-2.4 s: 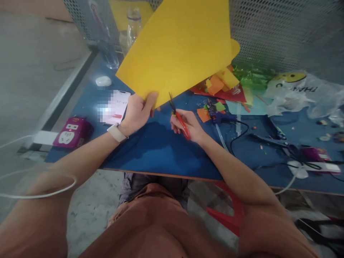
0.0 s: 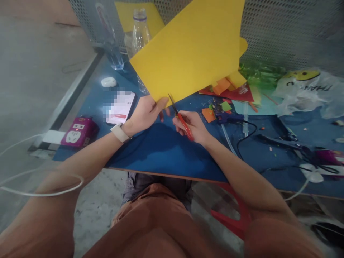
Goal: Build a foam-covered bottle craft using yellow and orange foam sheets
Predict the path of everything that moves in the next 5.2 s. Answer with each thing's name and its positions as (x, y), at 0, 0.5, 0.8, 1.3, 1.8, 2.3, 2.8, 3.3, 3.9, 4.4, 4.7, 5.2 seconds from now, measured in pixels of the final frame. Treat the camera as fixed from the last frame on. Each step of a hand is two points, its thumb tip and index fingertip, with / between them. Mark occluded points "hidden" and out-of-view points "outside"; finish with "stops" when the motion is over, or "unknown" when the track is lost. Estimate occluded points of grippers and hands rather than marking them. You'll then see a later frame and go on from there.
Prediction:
yellow foam sheet: (191, 50) (190, 50) (189, 50) (186, 50) (179, 53) (184, 59) (160, 71) (155, 78) (153, 81) (156, 80) (157, 82) (161, 83)
left hand: (172, 95)/(166, 115) (171, 95)/(166, 116) (171, 94)/(166, 115) (171, 94)/(165, 115) (171, 94)/(165, 115) (175, 100)/(168, 117) (170, 95)/(164, 110) (170, 94)/(164, 111) (163, 90)/(160, 110) (166, 90)/(161, 111) stops

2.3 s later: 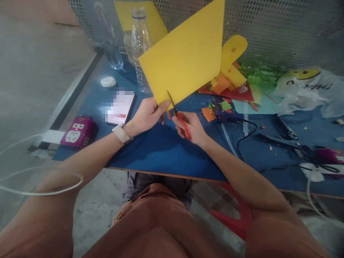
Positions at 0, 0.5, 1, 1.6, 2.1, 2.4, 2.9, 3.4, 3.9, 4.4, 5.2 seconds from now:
yellow foam sheet: (184, 57) (159, 70) (154, 77) (152, 80) (156, 79) (157, 81) (160, 82) (162, 84) (164, 84) (168, 87) (172, 89)
left hand: (175, 99)/(168, 116) (169, 93)/(164, 109) (169, 93)/(164, 110) (163, 89)/(160, 109) (165, 89)/(161, 110) (167, 89)/(162, 110) (168, 89)/(163, 110) (166, 91)/(162, 112) (166, 90)/(161, 109) (169, 92)/(164, 113) (167, 94)/(161, 111)
right hand: (169, 117)/(179, 125) (168, 117)/(179, 126) (169, 118)/(178, 126) (167, 120)/(178, 127) (167, 121)/(177, 127) (168, 119)/(177, 127) (167, 120)/(177, 128) (169, 118)/(173, 129) (169, 118)/(175, 129) (169, 117)/(178, 127) (168, 117)/(179, 126)

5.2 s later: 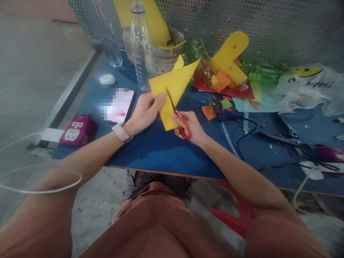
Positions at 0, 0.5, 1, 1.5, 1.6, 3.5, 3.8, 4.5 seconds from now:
yellow foam sheet: (172, 86) (175, 88) (174, 89) (177, 91) (177, 90) (177, 99) (179, 97) (181, 96)
red-handled scissors: (176, 113) (178, 112) (177, 112) (177, 112) (177, 112) (199, 96) (193, 100) (183, 105)
yellow foam strip: hidden hidden hidden hidden hidden (159, 107) (161, 109) (163, 116)
left hand: (166, 92)/(161, 109) (170, 94)/(163, 111) (169, 92)/(162, 110) (170, 96)/(163, 113) (170, 96)/(163, 113) (160, 88)/(155, 103) (160, 92)/(153, 106) (166, 103)/(160, 108)
right hand: (168, 115)/(179, 124) (170, 113)/(175, 125) (170, 114)/(176, 125) (169, 113)/(173, 126) (168, 113)/(173, 126) (190, 100)/(192, 111) (184, 101)/(191, 106) (176, 109)/(178, 104)

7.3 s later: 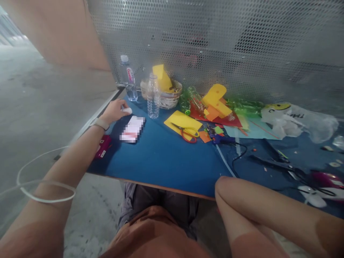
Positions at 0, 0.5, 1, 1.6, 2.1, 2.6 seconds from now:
left hand: (129, 113)/(127, 110) (127, 115)/(127, 115) (126, 111)/(124, 115) (128, 110)/(125, 117) (129, 110)/(127, 113) (128, 115)/(126, 117)

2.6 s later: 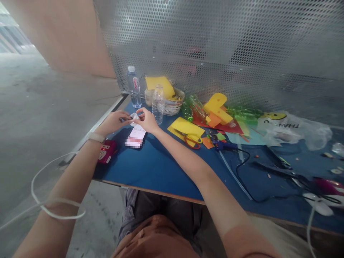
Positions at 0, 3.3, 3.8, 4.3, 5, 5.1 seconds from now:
right hand: (131, 121)/(136, 114) (187, 134)/(188, 136) (186, 135)/(188, 136) (187, 137)/(188, 136) stops

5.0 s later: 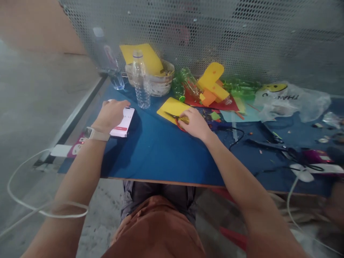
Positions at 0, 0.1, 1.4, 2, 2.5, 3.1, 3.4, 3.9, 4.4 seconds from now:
left hand: (118, 108)/(129, 106) (119, 108)/(129, 106) (152, 121)/(158, 121) (128, 110)/(137, 107) (119, 108)/(128, 104) (118, 110)/(128, 104) (116, 108)/(126, 103) (115, 109)/(125, 104) (117, 108)/(126, 107)

